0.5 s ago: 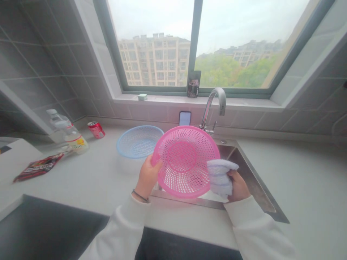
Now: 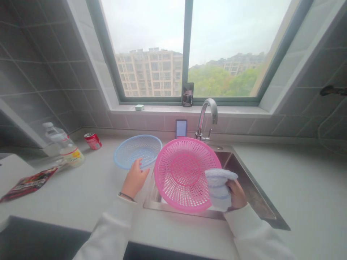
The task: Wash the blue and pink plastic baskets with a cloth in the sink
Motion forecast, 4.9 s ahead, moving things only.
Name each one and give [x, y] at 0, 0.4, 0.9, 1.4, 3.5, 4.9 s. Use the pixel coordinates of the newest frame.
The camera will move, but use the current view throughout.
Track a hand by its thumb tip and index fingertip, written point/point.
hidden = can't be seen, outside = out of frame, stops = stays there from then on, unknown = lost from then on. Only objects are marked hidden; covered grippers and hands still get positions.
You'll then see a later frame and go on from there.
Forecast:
pink plastic basket: [188, 175] [174, 173] [143, 161] [144, 161] [144, 150] [144, 150]
blue plastic basket: [138, 151] [113, 138] [124, 143] [136, 144] [197, 173] [190, 175]
white striped cloth: [219, 188] [205, 175] [167, 155] [171, 155] [218, 165] [205, 169]
left hand: [147, 167]/[145, 160] [115, 162]/[110, 163] [117, 180]/[114, 182] [130, 172]/[127, 173] [193, 174]/[191, 176] [185, 173]/[185, 172]
right hand: [222, 179]/[221, 173] [207, 166]/[207, 169] [168, 147]/[170, 148] [172, 149]/[173, 150] [219, 161]/[219, 158] [207, 163]/[208, 164]

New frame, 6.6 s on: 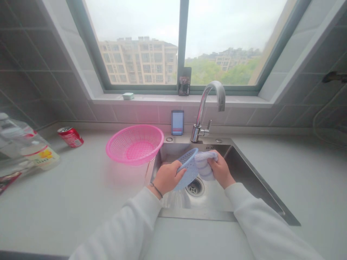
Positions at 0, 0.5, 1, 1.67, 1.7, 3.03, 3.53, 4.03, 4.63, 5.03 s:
blue plastic basket: [186, 169] [183, 172] [178, 173] [184, 177] [184, 176] [181, 178] [184, 168] [187, 175] stops
white striped cloth: [205, 164] [200, 167] [195, 170] [195, 159] [196, 158] [199, 172] [196, 176] [200, 173] [203, 169] [206, 174]
left hand: [184, 169]/[181, 171] [180, 173]/[179, 177] [177, 178]/[178, 182] [182, 171]/[182, 173] [183, 170]/[182, 172] [184, 183]/[183, 186] [186, 179]/[190, 177] [191, 178]/[190, 175] [189, 177]/[189, 176] [190, 180]/[191, 179]
right hand: [207, 155]/[207, 157] [201, 158]/[202, 159] [197, 161]/[198, 163] [195, 154]/[195, 155] [196, 152]/[197, 153] [196, 159]/[199, 165] [199, 163]/[201, 170] [200, 164]/[202, 167] [201, 158]/[205, 164] [206, 161]/[208, 167]

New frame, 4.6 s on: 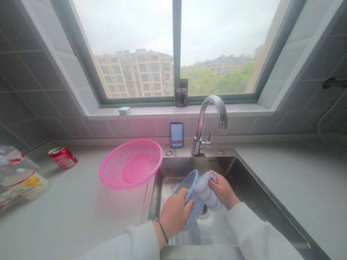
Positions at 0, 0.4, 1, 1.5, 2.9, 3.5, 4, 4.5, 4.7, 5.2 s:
blue plastic basket: [190, 198] [190, 197] [186, 181] [189, 208] [189, 206] [189, 206] [189, 205] [187, 200] [196, 203] [196, 200]
white striped cloth: [207, 190] [211, 195] [196, 192] [207, 196] [206, 187] [208, 186] [203, 198] [200, 199] [219, 179] [218, 178]
left hand: [192, 200]/[191, 198] [193, 204]/[194, 201] [182, 192]/[179, 192] [191, 204]/[192, 200] [189, 201]/[187, 200] [190, 202]/[188, 200] [190, 200]/[189, 201] [188, 199]/[187, 201] [190, 203]/[187, 205] [190, 205]/[185, 206]
right hand: [204, 177]/[208, 183] [209, 180]/[213, 187] [196, 178]/[201, 183] [205, 183]/[208, 187] [204, 178]/[208, 184] [206, 175]/[209, 181] [201, 187]/[204, 191] [199, 187]/[201, 192] [219, 168]/[221, 174] [218, 168]/[219, 173]

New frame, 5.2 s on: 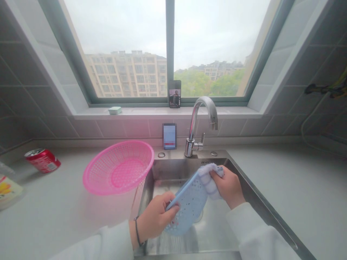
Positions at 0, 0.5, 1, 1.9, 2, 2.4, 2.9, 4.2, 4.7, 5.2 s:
blue plastic basket: [187, 204] [182, 192] [191, 194] [185, 198] [183, 198] [188, 201] [179, 196] [192, 201] [193, 204] [197, 206]
white striped cloth: [210, 179] [193, 198] [224, 177] [211, 183] [203, 192] [213, 180] [190, 196] [220, 178] [227, 188] [225, 183]
left hand: [181, 209]/[176, 210] [179, 201]/[178, 206] [180, 206]/[183, 202] [177, 198]/[170, 206] [178, 197]/[170, 204] [173, 194]/[169, 206] [166, 186]/[167, 201] [173, 212]/[166, 214] [175, 223]/[161, 217] [181, 221]/[177, 227]
right hand: [210, 169]/[211, 175] [192, 194]/[194, 194] [226, 168]/[227, 172] [211, 176]/[213, 180] [200, 187]/[202, 189] [214, 171]/[216, 177] [189, 186]/[192, 190] [218, 168]/[222, 175] [214, 172]/[213, 178] unknown

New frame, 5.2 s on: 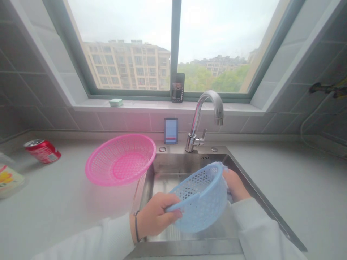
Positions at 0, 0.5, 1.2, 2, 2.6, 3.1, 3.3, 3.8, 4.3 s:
blue plastic basket: [198, 198] [194, 195] [181, 185] [187, 189] [182, 187] [184, 188] [182, 178] [189, 187] [182, 176]
white striped cloth: [224, 178] [223, 173] [190, 195] [213, 177] [202, 183] [205, 173] [179, 197] [216, 174] [172, 208]
left hand: [183, 212]/[179, 218] [180, 209]/[179, 217] [177, 187]/[176, 197] [177, 193]/[175, 205] [174, 190]/[173, 200] [167, 189]/[173, 202] [164, 182]/[171, 195] [177, 194]/[172, 205] [163, 179]/[170, 193]

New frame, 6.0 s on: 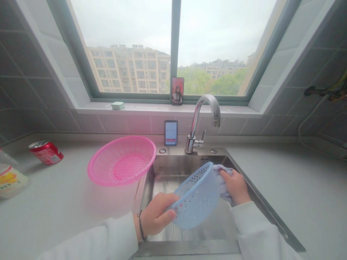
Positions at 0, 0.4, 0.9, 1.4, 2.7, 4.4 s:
blue plastic basket: [196, 196] [195, 195] [193, 192] [192, 191] [193, 198] [191, 188]
white striped cloth: [223, 181] [223, 179] [219, 174] [218, 174] [222, 178] [227, 187]
left hand: [175, 212]/[180, 212] [173, 204]/[168, 214] [172, 200]/[164, 211] [173, 194]/[166, 207] [180, 212]/[175, 220] [164, 181]/[172, 190]

